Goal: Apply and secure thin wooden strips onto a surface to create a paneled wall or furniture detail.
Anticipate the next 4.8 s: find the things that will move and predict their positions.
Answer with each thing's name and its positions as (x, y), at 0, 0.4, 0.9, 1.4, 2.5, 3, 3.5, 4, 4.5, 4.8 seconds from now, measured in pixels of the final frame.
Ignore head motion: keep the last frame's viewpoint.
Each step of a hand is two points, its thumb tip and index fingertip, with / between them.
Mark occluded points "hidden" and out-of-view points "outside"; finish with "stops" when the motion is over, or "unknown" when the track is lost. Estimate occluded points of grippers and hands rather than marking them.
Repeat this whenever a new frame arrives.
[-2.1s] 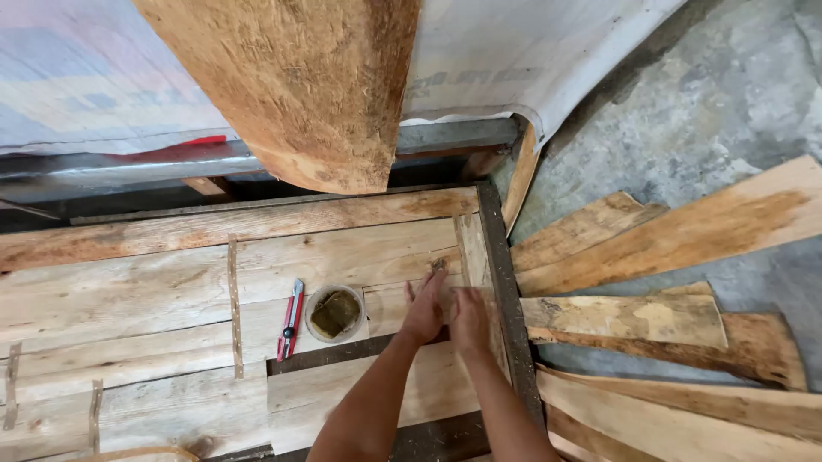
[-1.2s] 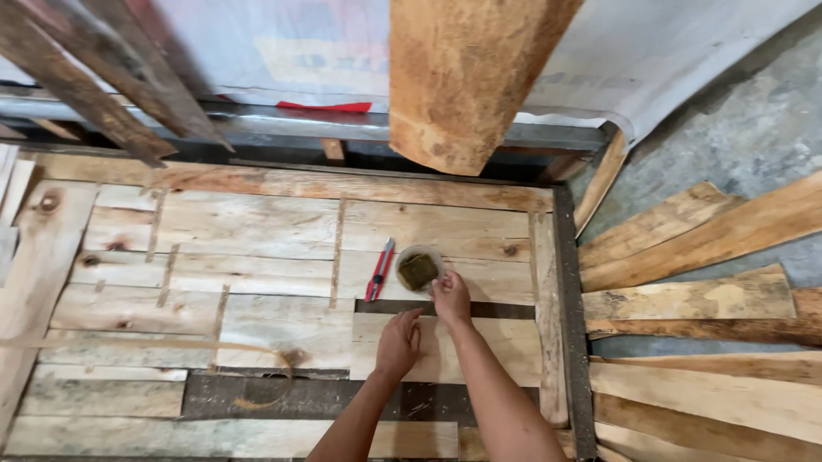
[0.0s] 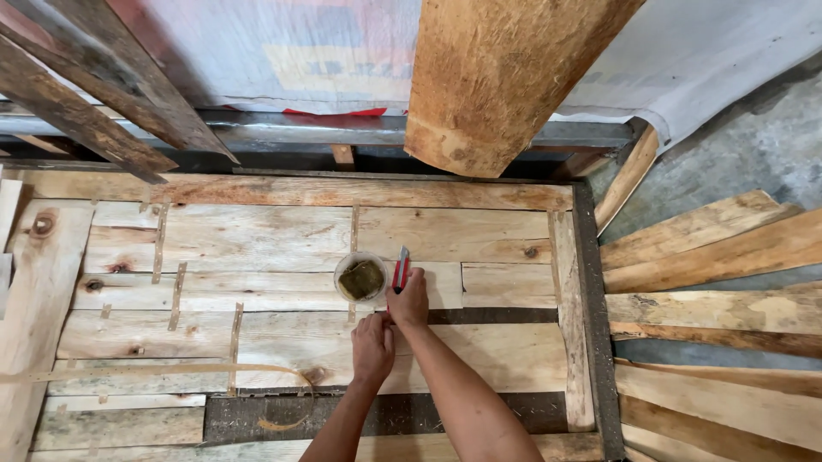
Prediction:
red utility knife: (399, 275) (469, 285) (483, 287) (490, 291) (475, 264) (497, 283) (489, 293) (487, 289) (481, 311) (473, 310)
left hand: (388, 328)/(389, 319) (436, 313)/(445, 292) (447, 313)/(463, 283) (446, 301)/(463, 285) (441, 303)/(464, 286) (448, 297)/(461, 286) (447, 303)/(461, 284) (444, 301)/(461, 286) (447, 292)/(459, 292) (447, 291)/(461, 287)
right hand: (387, 286)/(409, 273) (457, 293)/(469, 282) (473, 295)/(489, 284) (478, 302)/(490, 286) (473, 276)/(473, 255) (489, 286)/(497, 270) (484, 302)/(491, 281) (482, 300)/(487, 278) (477, 323)/(485, 296) (469, 327)/(477, 297)

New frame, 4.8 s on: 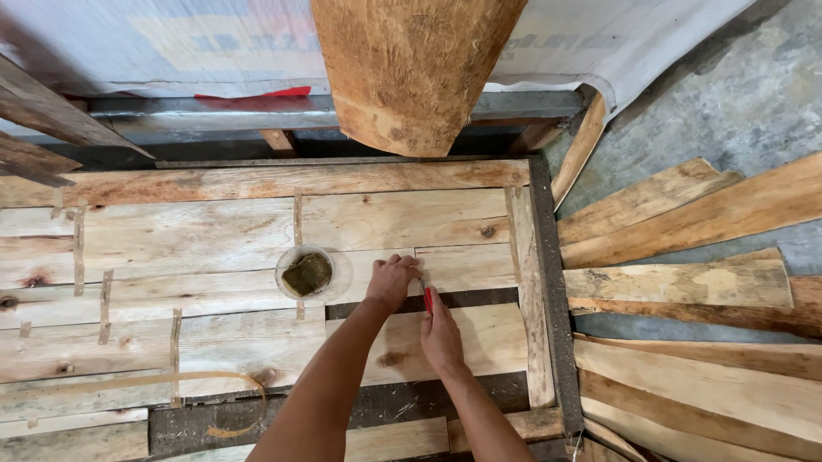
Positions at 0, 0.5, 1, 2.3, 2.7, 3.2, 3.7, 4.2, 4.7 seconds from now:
left hand: (405, 281)/(420, 276) (408, 288)/(420, 275) (406, 288)/(421, 275) (417, 297)/(422, 280) (417, 297)/(422, 281) (416, 297)/(422, 280) (415, 289)/(418, 267) (417, 288)/(417, 259) (417, 287)/(417, 258)

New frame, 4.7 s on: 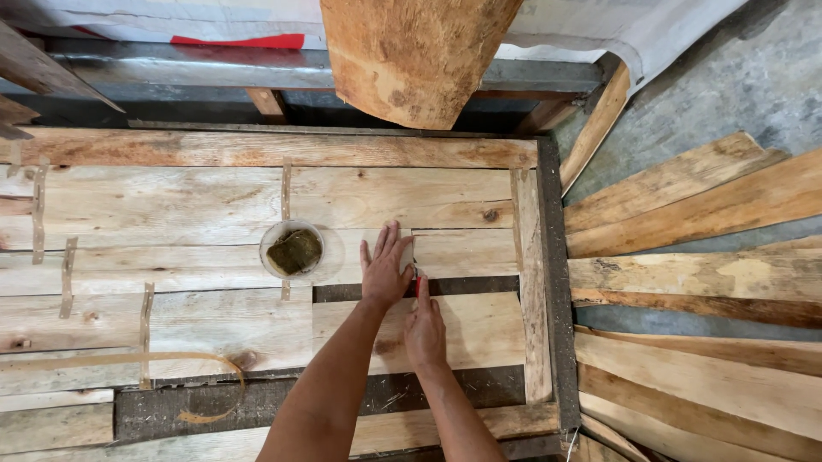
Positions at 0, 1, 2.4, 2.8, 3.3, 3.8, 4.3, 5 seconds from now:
left hand: (410, 267)/(411, 236) (411, 273)/(409, 234) (397, 298)/(412, 264) stops

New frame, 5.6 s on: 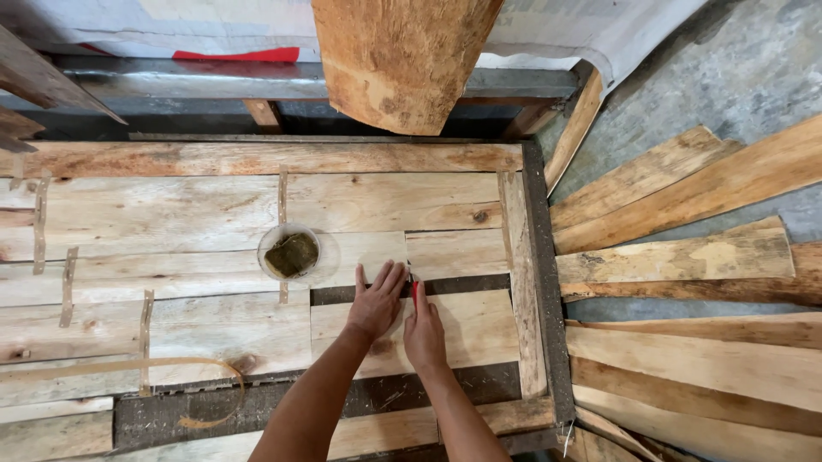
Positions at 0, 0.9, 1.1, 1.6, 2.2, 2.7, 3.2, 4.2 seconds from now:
red utility knife: (415, 291) (463, 276) (457, 279) (421, 307) (418, 305) (416, 301) (416, 299) (416, 306)
right hand: (411, 316)/(423, 280) (431, 284)/(439, 267) (451, 292)/(468, 267) (417, 322)/(430, 289) (416, 320)/(423, 287) stops

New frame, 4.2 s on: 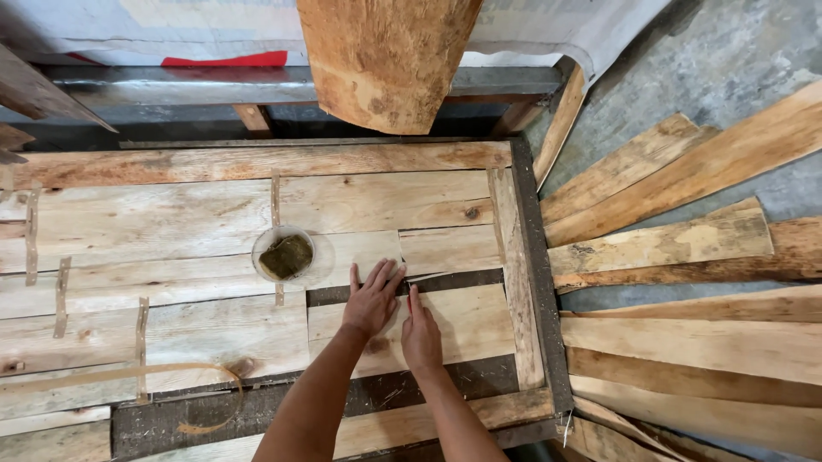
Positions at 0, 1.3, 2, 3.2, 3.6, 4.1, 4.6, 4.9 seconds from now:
red utility knife: (411, 303) (414, 290) (416, 291) (452, 279) stops
left hand: (396, 299)/(402, 267) (401, 287)/(401, 269) (401, 287)/(400, 270) (401, 286)/(396, 266) (401, 285)/(398, 268) (406, 271)/(401, 267) stops
right hand: (409, 317)/(415, 284) (412, 302)/(418, 272) (414, 301)/(420, 275) (415, 278)/(415, 268) (412, 266)/(416, 268) stops

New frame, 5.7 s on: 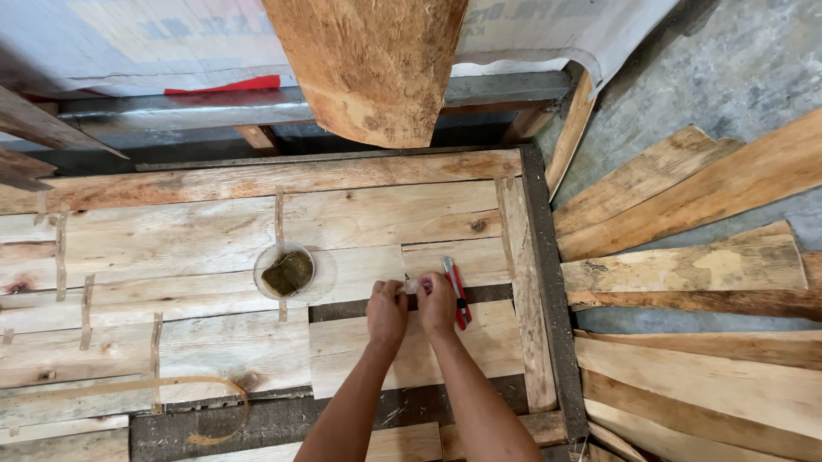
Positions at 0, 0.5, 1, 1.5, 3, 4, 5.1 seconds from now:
red utility knife: (457, 293) (457, 293) (453, 283) (430, 308) (416, 310) stops
right hand: (420, 285)/(422, 280) (421, 288)/(422, 280) (446, 292)/(461, 275) (425, 320)/(434, 295) (412, 322)/(417, 299) stops

